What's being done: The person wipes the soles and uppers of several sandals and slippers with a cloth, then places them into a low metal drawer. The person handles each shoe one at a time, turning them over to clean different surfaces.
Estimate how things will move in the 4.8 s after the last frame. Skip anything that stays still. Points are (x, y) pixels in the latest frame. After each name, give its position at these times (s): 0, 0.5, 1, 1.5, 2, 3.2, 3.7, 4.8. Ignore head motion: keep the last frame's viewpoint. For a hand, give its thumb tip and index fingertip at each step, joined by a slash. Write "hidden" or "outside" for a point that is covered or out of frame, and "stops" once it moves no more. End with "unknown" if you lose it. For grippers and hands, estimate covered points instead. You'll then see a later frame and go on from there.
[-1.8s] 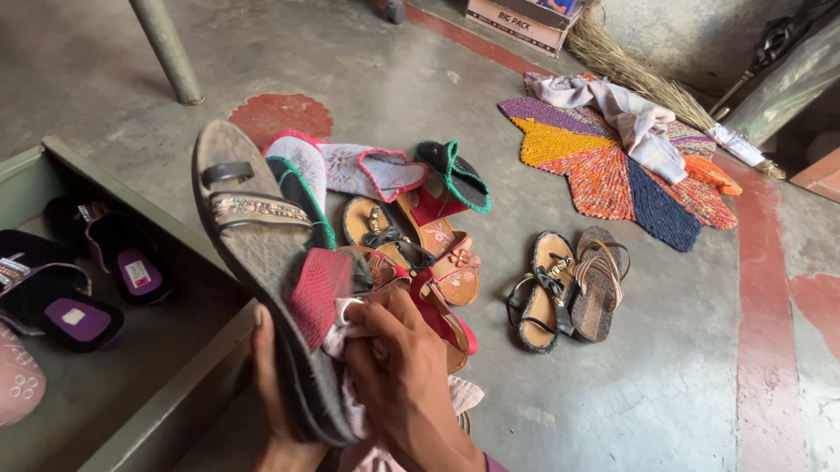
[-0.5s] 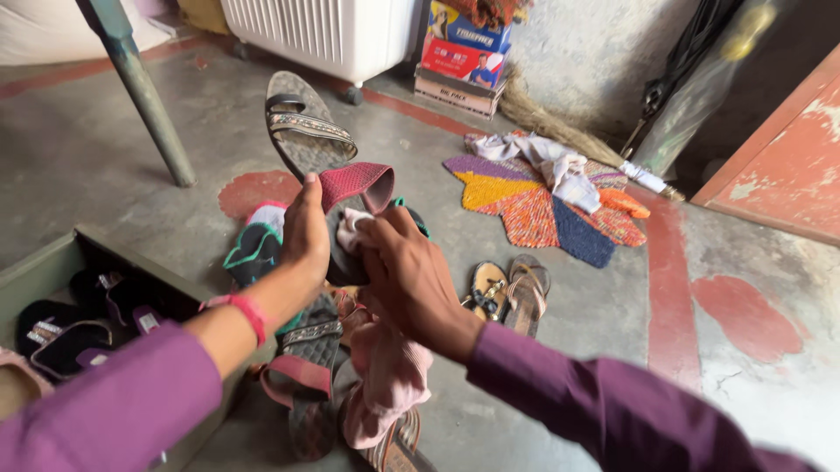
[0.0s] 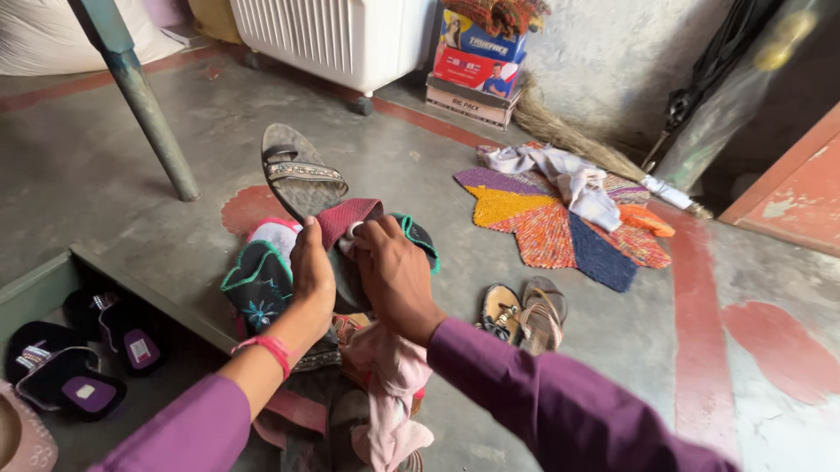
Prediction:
grey sandal with red and beaded straps: (325, 216) (330, 223) (316, 232) (294, 237) (308, 255) (308, 284) (297, 280) (319, 298)
pale pink wiping cloth: (391, 361) (379, 363) (378, 373) (354, 373) (349, 390) (382, 399) (371, 402) (385, 391)
left hand: (306, 215)/(321, 219) (311, 229)/(339, 236) (291, 238)/(316, 240) (266, 242)/(314, 242) (285, 274)/(320, 276) (280, 288)/(306, 286) (275, 288)/(308, 289) (318, 316)/(299, 288)
right hand: (355, 247)/(353, 233) (358, 258)/(358, 244) (368, 285)/(365, 268) (340, 343)/(324, 302) (333, 340)/(330, 309) (358, 330)/(342, 297) (343, 327)/(332, 307) (334, 291)/(324, 268)

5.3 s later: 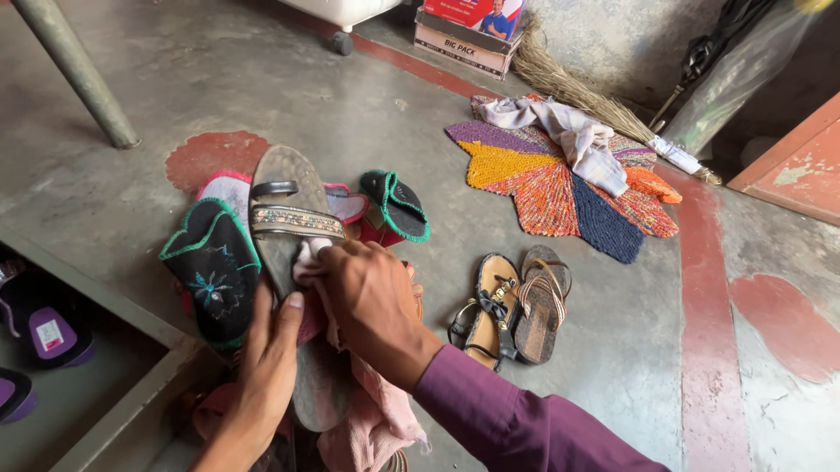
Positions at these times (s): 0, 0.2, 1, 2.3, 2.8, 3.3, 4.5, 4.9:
grey sandal with red and beaded straps: (295, 282) (296, 283) (302, 288) (310, 299) (318, 305) (340, 320) (308, 303) (340, 325)
pale pink wiping cloth: (371, 393) (372, 419) (375, 350) (385, 338) (386, 338) (404, 318) (380, 312) (407, 310)
left hand: (295, 299)/(288, 266) (302, 304)/(281, 262) (296, 303)/(273, 272) (299, 311)/(284, 277) (304, 312)/(297, 279) (314, 331)/(306, 294) (301, 329)/(282, 267) (321, 337)/(313, 295)
right hand: (317, 283)/(317, 267) (309, 292)/(302, 267) (355, 255)/(345, 227) (369, 245)/(357, 224) (356, 246)/(342, 222) (360, 221)/(357, 187) (352, 232)/(347, 226) (376, 203)/(373, 183)

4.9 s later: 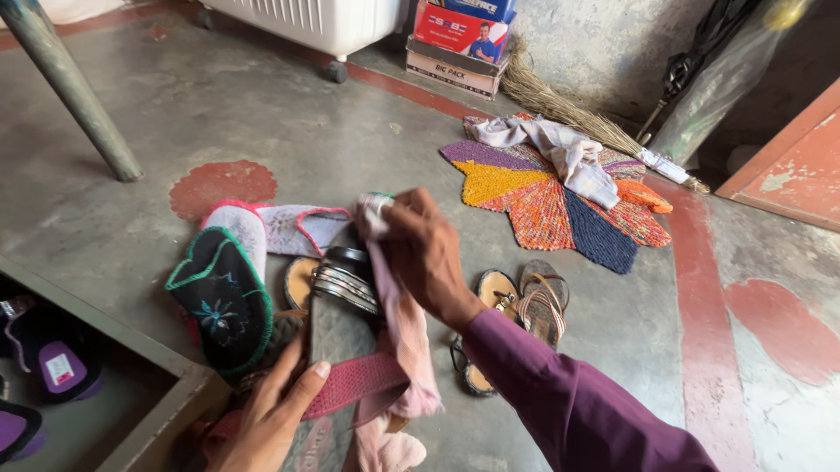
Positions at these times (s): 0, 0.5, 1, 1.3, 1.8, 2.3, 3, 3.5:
grey sandal with red and beaded straps: (341, 351) (339, 355) (335, 354) (338, 355) (321, 341) (316, 348) (332, 354) (349, 357)
pale pink wiping cloth: (407, 334) (398, 341) (395, 346) (403, 338) (393, 347) (389, 363) (403, 367) (414, 340)
left hand: (323, 365)/(314, 322) (317, 363)/(313, 325) (310, 366)/(304, 328) (315, 371)/(307, 330) (296, 365)/(290, 323) (290, 367)/(291, 330) (312, 374)/(303, 328) (330, 377)/(321, 326)
right hand: (374, 231)/(370, 211) (371, 269)/(360, 233) (367, 277)/(367, 255) (368, 255)/(354, 223) (373, 279)/(368, 246) (356, 300)/(361, 278) (377, 290)/(362, 286) (366, 240)/(352, 214)

